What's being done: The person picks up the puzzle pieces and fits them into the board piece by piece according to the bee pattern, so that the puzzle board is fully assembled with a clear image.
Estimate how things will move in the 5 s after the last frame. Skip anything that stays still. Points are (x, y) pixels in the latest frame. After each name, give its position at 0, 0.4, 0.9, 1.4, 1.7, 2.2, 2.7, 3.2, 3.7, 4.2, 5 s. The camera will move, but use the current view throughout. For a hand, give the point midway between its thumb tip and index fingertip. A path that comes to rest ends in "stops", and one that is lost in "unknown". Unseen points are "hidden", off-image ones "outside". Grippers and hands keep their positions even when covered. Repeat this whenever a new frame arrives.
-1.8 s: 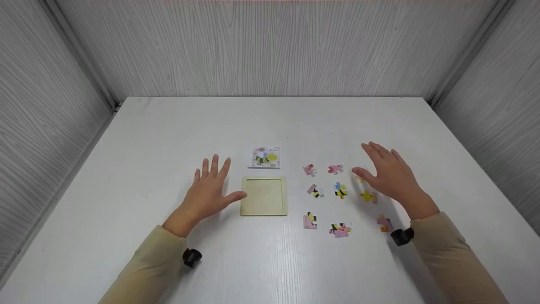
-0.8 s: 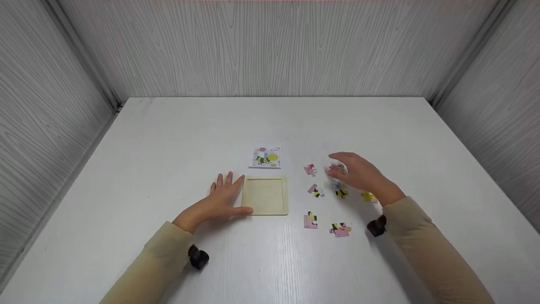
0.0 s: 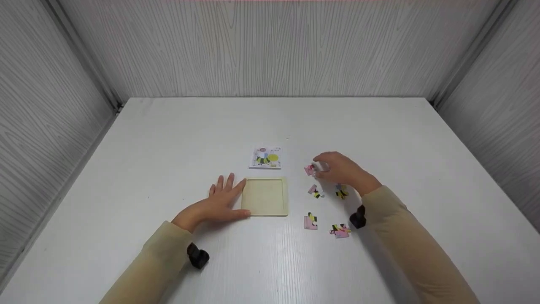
pink corner puzzle piece with red patch: (310, 170) (309, 170) (310, 170) (309, 170) (304, 170) (295, 170) (285, 172) (273, 175) (258, 180) (254, 186) (252, 185)
right hand: (312, 164) (307, 167) (308, 169) (307, 168) (302, 166) (292, 167) (282, 170) (269, 174) (256, 179) (252, 183) (251, 184)

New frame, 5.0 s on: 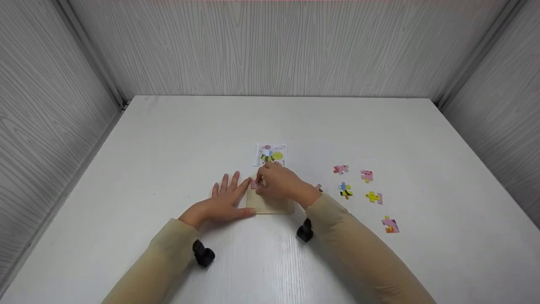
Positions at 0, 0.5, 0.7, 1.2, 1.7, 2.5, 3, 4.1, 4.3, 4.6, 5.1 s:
right hand: (255, 182) (254, 180) (258, 179) (271, 173) (288, 167) (321, 160) (338, 158) (341, 161) (341, 162) (339, 164) (340, 166)

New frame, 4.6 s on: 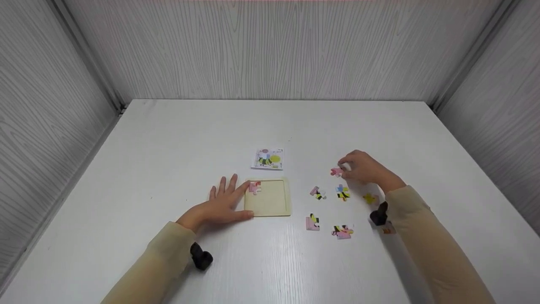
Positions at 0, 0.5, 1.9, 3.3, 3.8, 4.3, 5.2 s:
pink edge puzzle piece with red tab: (337, 171) (337, 172) (324, 172) (282, 182) (271, 184) (267, 185) (266, 186)
right hand: (336, 166) (337, 168) (325, 169) (284, 179) (273, 181) (269, 183) (266, 183)

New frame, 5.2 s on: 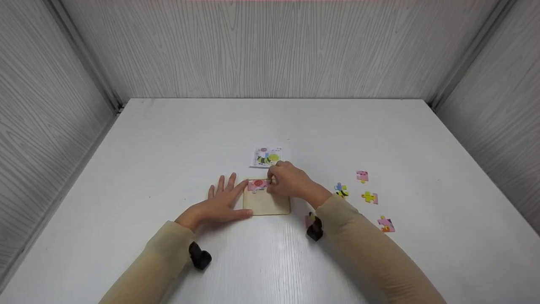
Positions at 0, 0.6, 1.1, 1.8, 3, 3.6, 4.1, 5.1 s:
right hand: (265, 182) (263, 183) (261, 183) (260, 184) (270, 183) (304, 173) (322, 173) (362, 166)

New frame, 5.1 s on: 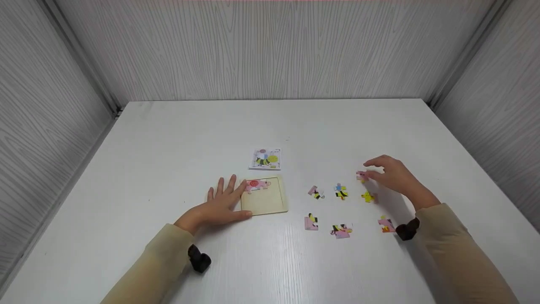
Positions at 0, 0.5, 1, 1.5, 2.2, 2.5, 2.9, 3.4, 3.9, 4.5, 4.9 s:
pink corner puzzle piece with yellow tab: (362, 177) (362, 177) (362, 176) (362, 177) (360, 178) (359, 178) (354, 178) (343, 178) (330, 178) (314, 178) (300, 180)
right hand: (361, 166) (363, 172) (362, 174) (362, 174) (359, 175) (358, 175) (353, 174) (342, 176) (328, 174) (312, 175) (298, 177)

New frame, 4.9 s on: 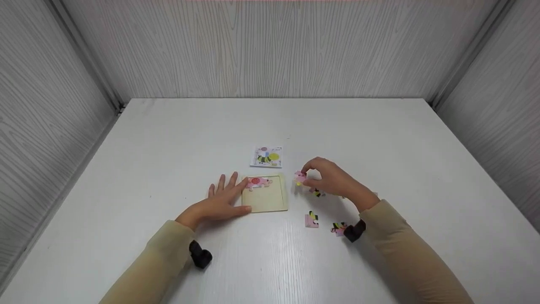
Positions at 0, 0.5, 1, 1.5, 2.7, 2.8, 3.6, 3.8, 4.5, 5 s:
pink corner puzzle piece with yellow tab: (300, 177) (286, 180) (279, 184) stops
right hand: (299, 174) (285, 177) (279, 180) (275, 181) (270, 180) (270, 180) (270, 180) (272, 178) (294, 178) (310, 185)

